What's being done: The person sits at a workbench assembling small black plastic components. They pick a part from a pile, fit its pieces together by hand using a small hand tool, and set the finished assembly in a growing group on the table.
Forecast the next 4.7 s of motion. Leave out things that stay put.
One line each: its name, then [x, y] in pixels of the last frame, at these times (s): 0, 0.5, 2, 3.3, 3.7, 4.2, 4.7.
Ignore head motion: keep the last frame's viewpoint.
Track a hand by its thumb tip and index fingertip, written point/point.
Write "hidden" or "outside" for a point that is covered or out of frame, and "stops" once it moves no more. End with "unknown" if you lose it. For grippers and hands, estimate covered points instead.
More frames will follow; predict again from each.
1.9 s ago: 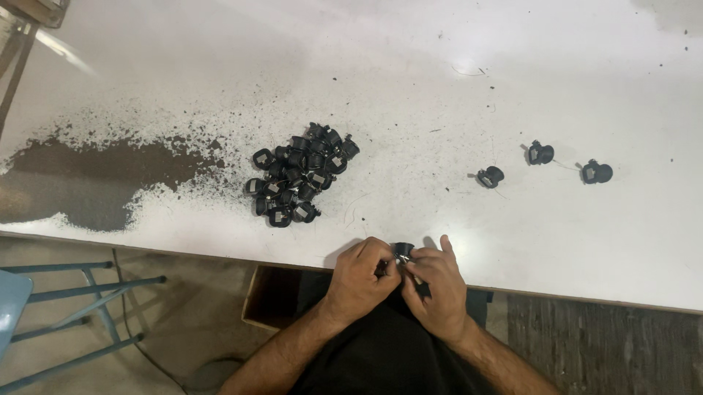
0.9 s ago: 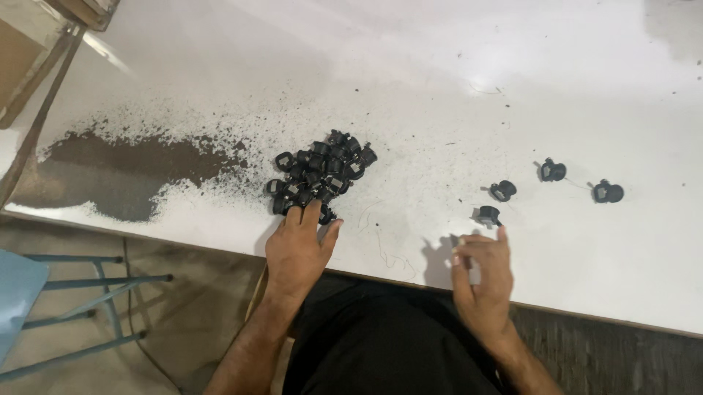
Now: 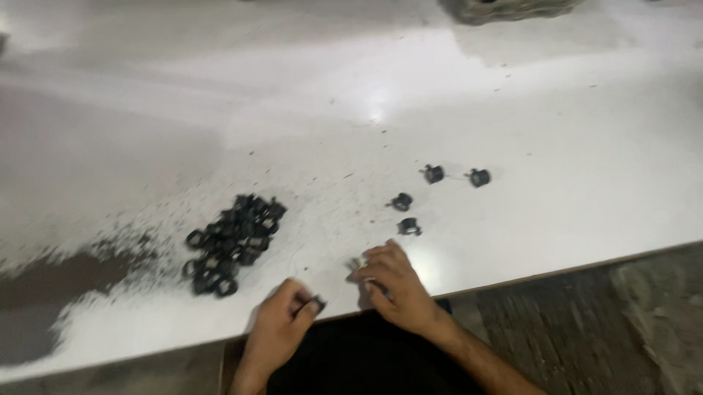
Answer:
black plastic bobbin component: [313, 305] [334, 285] [342, 290] stops
small black-handled snips: [362, 269] [350, 267] [355, 271] [356, 269] [371, 312] stops
left hand: [310, 307]/[302, 300] [325, 297]/[327, 277] [320, 322]/[320, 315] [333, 313]/[327, 301] [342, 304]/[335, 294] stops
right hand: [369, 290]/[352, 280] [346, 300]/[346, 275] [345, 304]/[351, 284] [353, 303]/[353, 278] [360, 311]/[361, 301] stops

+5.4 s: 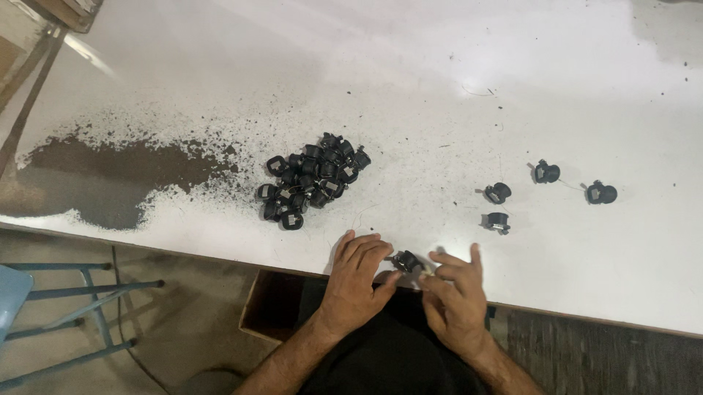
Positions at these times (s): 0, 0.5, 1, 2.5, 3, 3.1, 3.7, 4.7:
black plastic bobbin component: [406, 261] [407, 264] [405, 268] [435, 243] [486, 233] stops
black plastic bobbin component: [319, 199] [319, 199] [319, 199] [319, 199] [346, 224] [354, 230] [406, 268] [407, 264]
small black-handled snips: [428, 276] [423, 251] [418, 255] [455, 271] [451, 254] [442, 259] [427, 259] [425, 295]
left hand: [395, 273]/[392, 251] [387, 271]/[388, 264] [398, 276]/[396, 271] [388, 255]/[380, 247] [349, 234]/[350, 209] [361, 248]/[371, 228] [391, 284]/[380, 271] [394, 274]/[393, 266]
right hand: [421, 282]/[420, 274] [407, 279]/[418, 260] [403, 286]/[413, 265] [443, 267]/[448, 257] [450, 268]/[446, 261] [440, 274]/[434, 263] [407, 286]/[422, 269] [412, 289]/[419, 280]

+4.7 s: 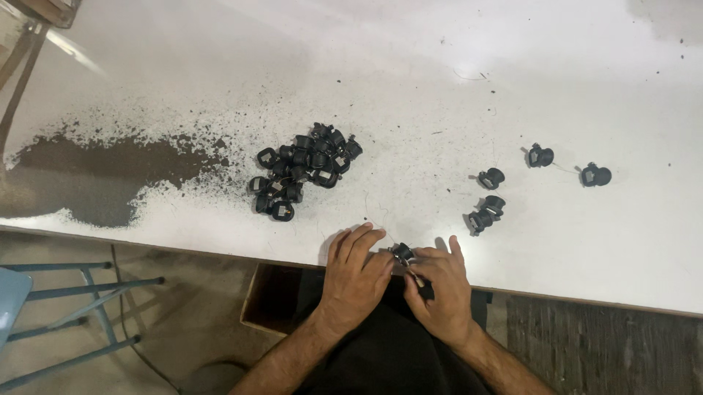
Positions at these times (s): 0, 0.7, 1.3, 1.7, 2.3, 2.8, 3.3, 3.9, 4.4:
black plastic bobbin component: [402, 253] [402, 254] [399, 253] [398, 251] [399, 257] [399, 259] [404, 258] [408, 258] [459, 194]
small black-handled snips: [421, 283] [418, 285] [414, 285] [424, 252] [417, 243] [414, 243] [420, 288] [423, 289] [436, 248]
left hand: [390, 264]/[388, 256] [394, 265]/[391, 259] [388, 264]/[390, 258] [389, 266]/[378, 244] [382, 264]/[381, 260] [381, 261]/[379, 256] [393, 269]/[386, 267] [398, 268]/[390, 265] [344, 186]/[330, 177]
right hand: [408, 278]/[415, 269] [405, 278]/[408, 270] [404, 277]/[405, 272] [416, 270]/[415, 258] [398, 273]/[410, 253] [398, 274]/[408, 252] [407, 283]/[414, 273] [411, 279]/[413, 270] [436, 260]/[432, 251]

